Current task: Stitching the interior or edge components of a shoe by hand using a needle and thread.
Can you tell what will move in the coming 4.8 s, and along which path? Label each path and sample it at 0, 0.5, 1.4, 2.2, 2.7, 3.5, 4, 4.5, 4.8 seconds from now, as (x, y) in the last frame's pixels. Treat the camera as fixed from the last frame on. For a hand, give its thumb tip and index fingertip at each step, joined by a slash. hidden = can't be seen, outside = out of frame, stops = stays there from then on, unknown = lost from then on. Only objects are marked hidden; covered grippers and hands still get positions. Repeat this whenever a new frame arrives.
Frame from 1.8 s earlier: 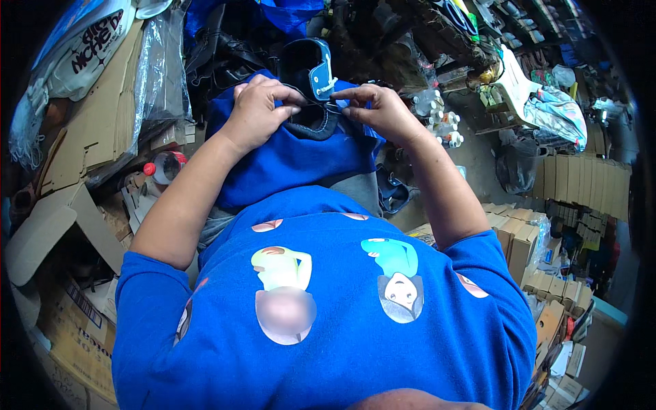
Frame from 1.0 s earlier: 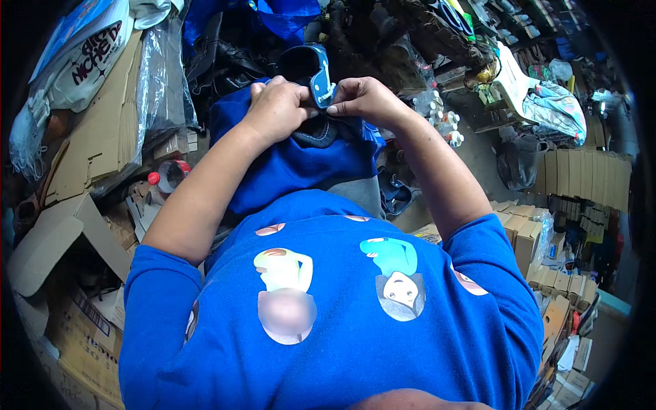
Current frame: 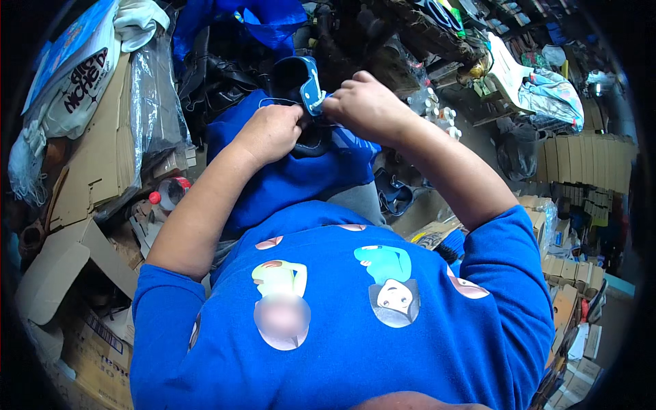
white thread with needles: (308, 115) (283, 116) (326, 109) (324, 119) (327, 121) (333, 125) (289, 98) (277, 118) (274, 116)
left hand: (297, 124)/(297, 121) (208, 127)/(211, 128) (311, 107)/(308, 79) (310, 120)/(322, 112) (303, 112)/(310, 105) (310, 129)/(305, 119) (250, 66)/(279, 74) (213, 73)/(211, 106) (194, 116)/(195, 114)
right hand: (340, 114)/(339, 112) (393, 77)/(387, 79) (345, 103)/(338, 98) (343, 123)/(335, 115) (336, 121)/(332, 120) (348, 115)/(350, 121) (339, 118)/(353, 121) (343, 130)/(360, 133) (348, 125)/(352, 134)

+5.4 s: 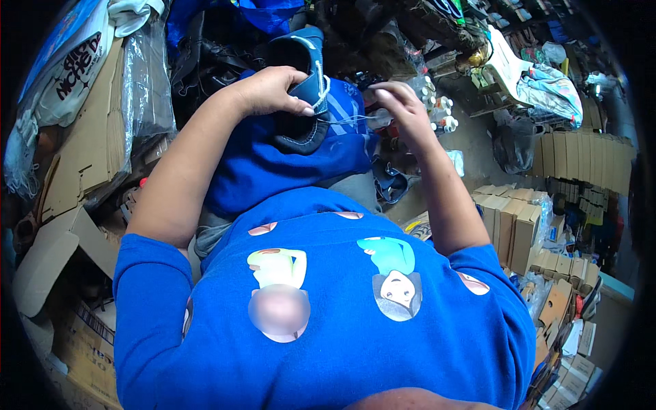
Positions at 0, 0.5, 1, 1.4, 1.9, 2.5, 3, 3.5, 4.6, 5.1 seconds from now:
white thread with needles: (343, 121) (330, 123) (321, 114) (325, 116) (325, 113) (320, 110) (322, 112) (325, 111) (243, 63) (284, 103)
left hand: (311, 115)/(311, 98) (304, 110)/(300, 96) (304, 107)/(304, 101) (283, 113)/(297, 92) (314, 91)/(318, 87) (313, 96)/(321, 92) (315, 99)/(321, 95) (313, 100)/(322, 94) (177, 57)/(190, 39) (250, 112)/(260, 104)
right hand: (378, 94)/(373, 90) (347, 137)/(353, 132) (342, 114)/(331, 106) (341, 112)/(332, 104) (353, 103)/(344, 96) (349, 105)/(338, 100) (346, 105)/(337, 100) (347, 105)/(340, 99) (335, 104)/(309, 65) (338, 112)/(335, 81)

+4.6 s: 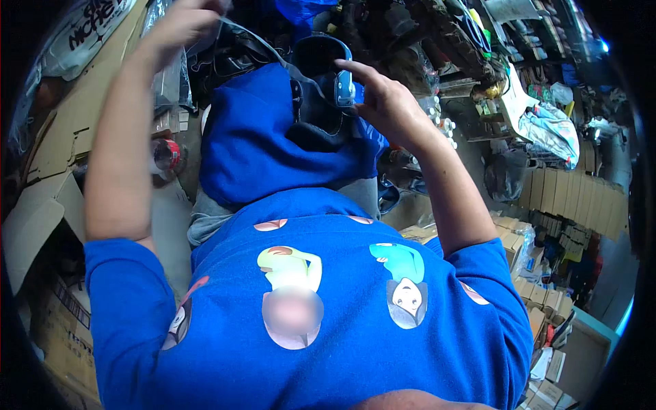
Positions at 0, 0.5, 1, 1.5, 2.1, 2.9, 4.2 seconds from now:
white thread with needles: (269, 48) (305, 98) (326, 108) (329, 106) (330, 103) (344, 110) (348, 112)
left hand: (201, 27)/(218, 11) (268, 101)/(280, 95) (302, 109)/(309, 101) (306, 107)/(315, 103) (303, 108)/(310, 100) (311, 100)/(322, 99) (315, 105)/(325, 101)
right hand: (357, 109)/(340, 65) (357, 117)/(360, 87) (357, 118)/(354, 106) (367, 112)/(355, 102) (363, 120)/(354, 107) (374, 109)/(357, 100) (368, 112)/(354, 103)

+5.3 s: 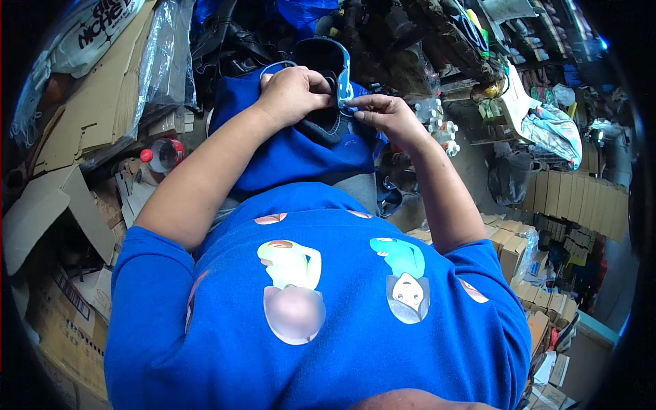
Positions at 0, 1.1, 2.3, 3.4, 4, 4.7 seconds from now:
white thread with needles: (344, 112) (341, 112) (337, 111) (310, 105) (289, 98) (302, 107)
left hand: (332, 101)/(326, 98) (312, 112)/(318, 104) (314, 107)/(315, 102) (222, 105)/(228, 100) (179, 68)/(195, 72) (309, 93)/(317, 66)
right hand: (356, 117)/(346, 106) (357, 121)/(351, 108) (354, 117)/(355, 115) (405, 116)/(402, 111) (452, 77)/(434, 78) (394, 110)/(383, 92)

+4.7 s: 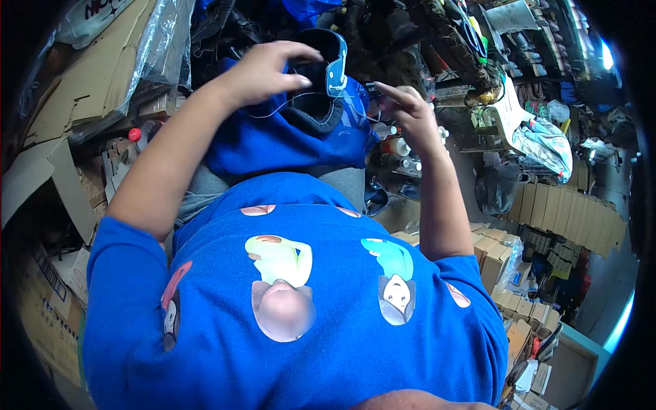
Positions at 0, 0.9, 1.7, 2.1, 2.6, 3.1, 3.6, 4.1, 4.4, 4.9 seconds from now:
white thread with needles: (295, 96) (341, 101) (302, 101) (314, 95) (292, 78) (283, 85) (360, 127) (333, 108) (348, 110) (280, 85)
left hand: (304, 81)/(315, 55) (330, 95)/(332, 85) (322, 99)/(333, 95) (316, 66)/(322, 46) (244, 68)/(225, 64) (229, 73)/(212, 69) (331, 88)/(325, 61) (320, 101)/(321, 85) (322, 98)/(324, 75) (190, 71)/(208, 51)
right hand: (388, 107)/(378, 87) (350, 106)/(346, 98) (352, 107)/(347, 104) (347, 100)/(351, 99) (436, 97)/(423, 94) (351, 129)/(364, 138) (415, 115)/(409, 120) (342, 118)/(347, 120) (363, 130)/(365, 128) (353, 111)/(346, 97)

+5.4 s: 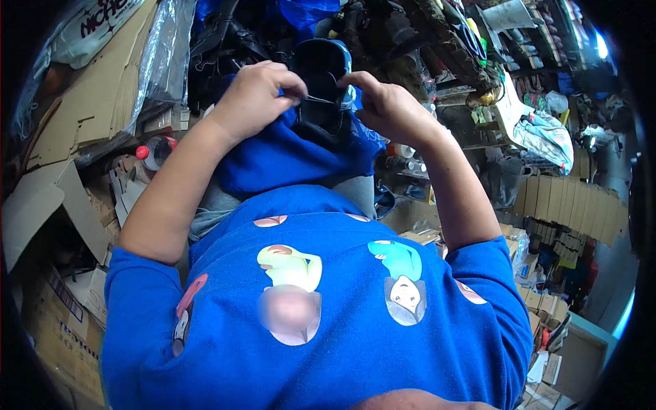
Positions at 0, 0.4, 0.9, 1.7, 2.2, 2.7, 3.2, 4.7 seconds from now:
white thread with needles: (320, 99) (333, 103) (335, 103) (335, 105) (327, 103) (337, 112) (325, 113) (266, 113)
left hand: (292, 100)/(299, 91) (314, 104)/(319, 101) (314, 101)/(320, 96) (313, 102)/(321, 98) (309, 104)/(318, 99) (334, 109)/(337, 100) (313, 106)/(316, 103) (162, 115)/(163, 70)
right hand: (362, 111)/(344, 82) (366, 116)/(360, 89) (366, 116)/(361, 90) (355, 120)/(351, 108) (353, 119)/(347, 108) (343, 110)/(343, 103) (354, 99)/(342, 99) (423, 102)/(413, 103)

